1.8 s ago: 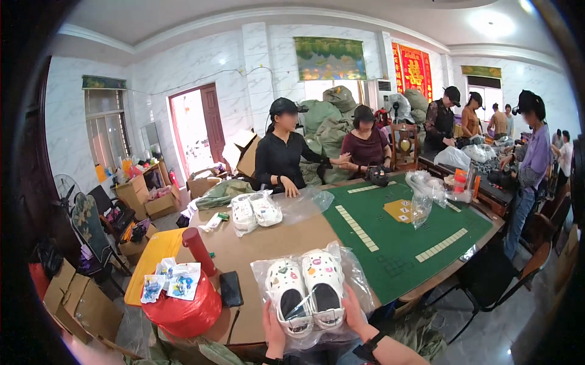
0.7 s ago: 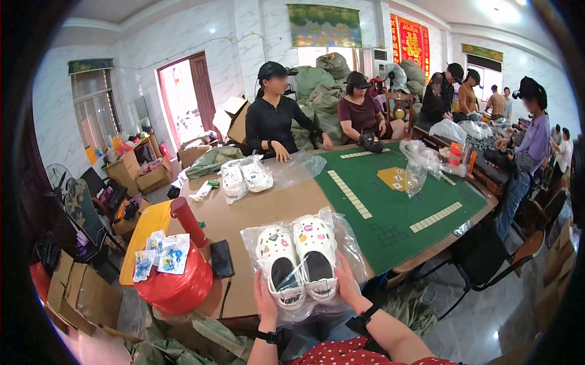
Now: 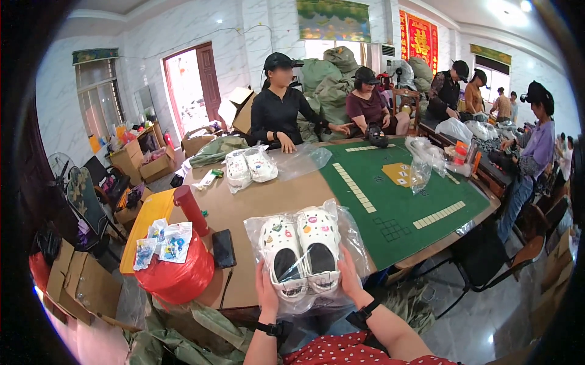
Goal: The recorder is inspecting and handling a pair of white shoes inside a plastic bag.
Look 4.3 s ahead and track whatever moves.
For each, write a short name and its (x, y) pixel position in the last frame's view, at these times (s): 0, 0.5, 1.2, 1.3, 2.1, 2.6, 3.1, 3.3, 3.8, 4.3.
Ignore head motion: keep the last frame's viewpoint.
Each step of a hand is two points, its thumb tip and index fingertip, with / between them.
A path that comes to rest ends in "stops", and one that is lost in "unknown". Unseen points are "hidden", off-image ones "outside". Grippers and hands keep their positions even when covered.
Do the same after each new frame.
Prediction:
left hand: (264, 273)/(262, 263) (266, 274)/(263, 262) (276, 281)/(263, 260) stops

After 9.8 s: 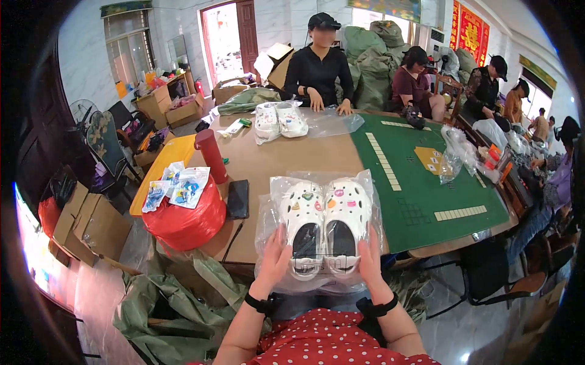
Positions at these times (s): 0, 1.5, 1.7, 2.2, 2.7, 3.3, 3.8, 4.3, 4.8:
pair of white clogs in a clear plastic bag: (324, 227) (349, 218) (346, 222) (326, 227) (320, 235) (313, 235) (315, 228) stops
left hand: (288, 248)/(281, 227) (282, 219)/(271, 209) (279, 232)/(267, 221) (296, 246)/(287, 233) (274, 254)/(269, 240) (257, 253)/(250, 239) (310, 277)/(304, 245) (310, 269)/(296, 246) (309, 273)/(295, 250)
right hand: (361, 241)/(368, 222) (410, 230)/(396, 221) (398, 231)/(388, 218) (372, 235)/(365, 221) (360, 240)/(357, 229) (347, 251)/(368, 230) (320, 275)/(324, 245) (321, 271)/(327, 244) (327, 281)/(325, 251)

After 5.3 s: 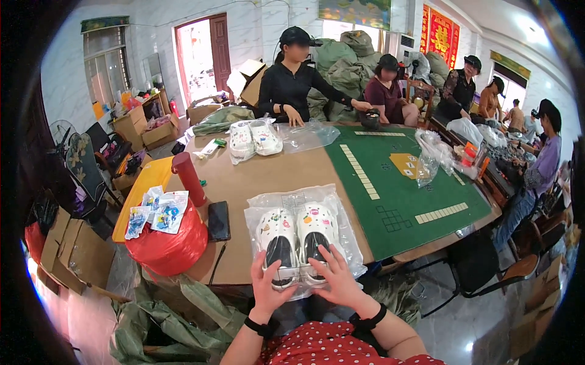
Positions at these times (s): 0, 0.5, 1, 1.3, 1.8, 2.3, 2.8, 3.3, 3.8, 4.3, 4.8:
left hand: (296, 286)/(278, 264) (295, 283)/(277, 263) (295, 282)/(277, 261) (294, 283)/(278, 263) (294, 281)/(276, 261) (293, 279)/(277, 259) (293, 280)/(277, 260) (293, 278)/(276, 258) (292, 281)/(276, 261) (287, 279)/(266, 257) (283, 289)/(256, 262)
right hand: (313, 292)/(309, 263) (313, 288)/(308, 260) (313, 288)/(308, 261) (313, 289)/(308, 263) (313, 286)/(308, 261) (313, 286)/(308, 259) (312, 286)/(308, 260) (312, 284)/(308, 258) (355, 274)/(352, 265) (371, 296)/(366, 298) (349, 313)/(348, 313)

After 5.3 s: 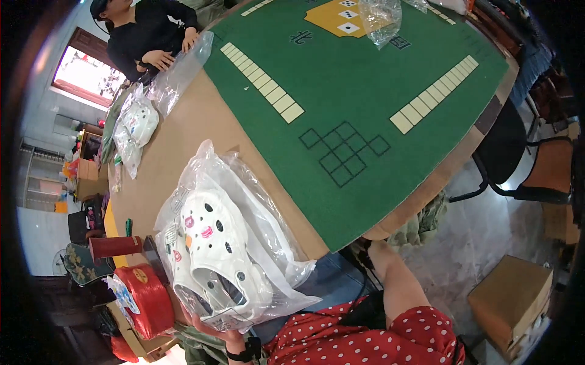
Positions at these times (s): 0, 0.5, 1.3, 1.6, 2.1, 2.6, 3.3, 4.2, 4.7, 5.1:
pair of white clogs in a clear plastic bag: (216, 248) (211, 256) (220, 252) (215, 254) (208, 265) (208, 261) (209, 263) (205, 262) (206, 265) (207, 265)
left hand: (233, 327)/(192, 312) (240, 326)/(197, 314) (249, 307)/(212, 302) (252, 302)/(216, 293) (250, 296)/(214, 287) (252, 293)/(213, 285) (249, 291)/(212, 285) stops
right hand: (359, 244)/(362, 241) (343, 246)/(346, 244) (333, 210)/(334, 206) (339, 282)/(339, 268) (245, 286)/(231, 264) (245, 284)/(233, 259) (241, 287)/(230, 264) (237, 287)/(226, 265) (237, 290)/(227, 269) (240, 287)/(229, 266)

